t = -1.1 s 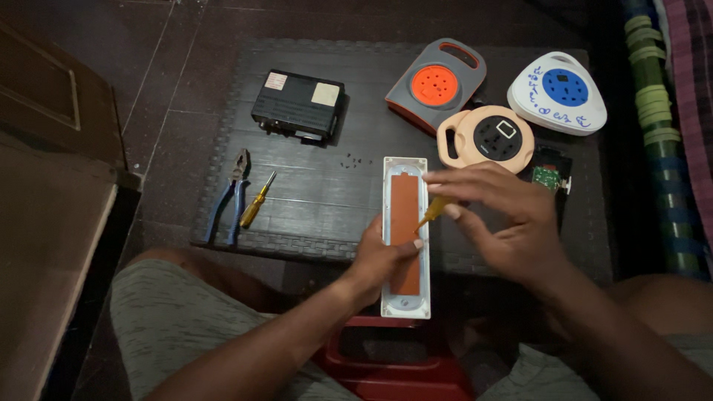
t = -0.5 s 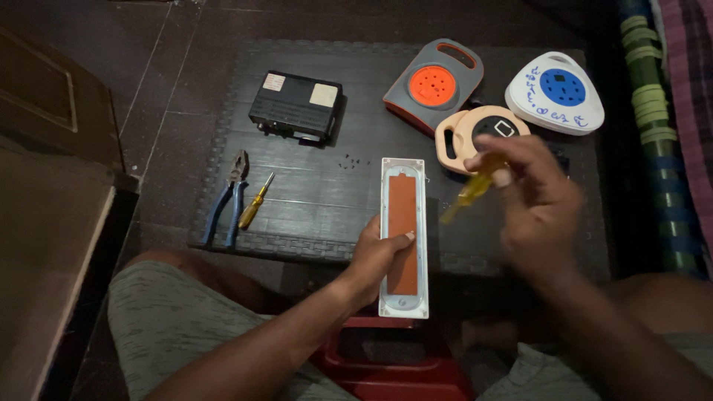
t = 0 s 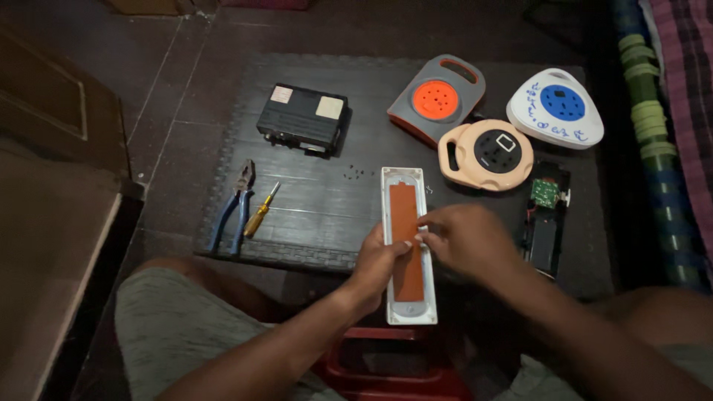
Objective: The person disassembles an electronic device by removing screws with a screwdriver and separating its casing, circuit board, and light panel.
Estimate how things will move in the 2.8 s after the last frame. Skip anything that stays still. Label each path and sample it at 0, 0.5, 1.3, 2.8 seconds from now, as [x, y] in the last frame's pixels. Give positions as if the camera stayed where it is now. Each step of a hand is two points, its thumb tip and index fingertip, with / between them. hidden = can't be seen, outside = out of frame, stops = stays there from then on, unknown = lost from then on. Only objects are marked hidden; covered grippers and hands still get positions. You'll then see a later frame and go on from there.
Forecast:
yellow screwdriver: [500, 238] [523, 266] hidden hidden
right hand: [423, 239]/[419, 223] [418, 243]/[423, 237] [463, 205]/[464, 203] [408, 244]/[420, 231]

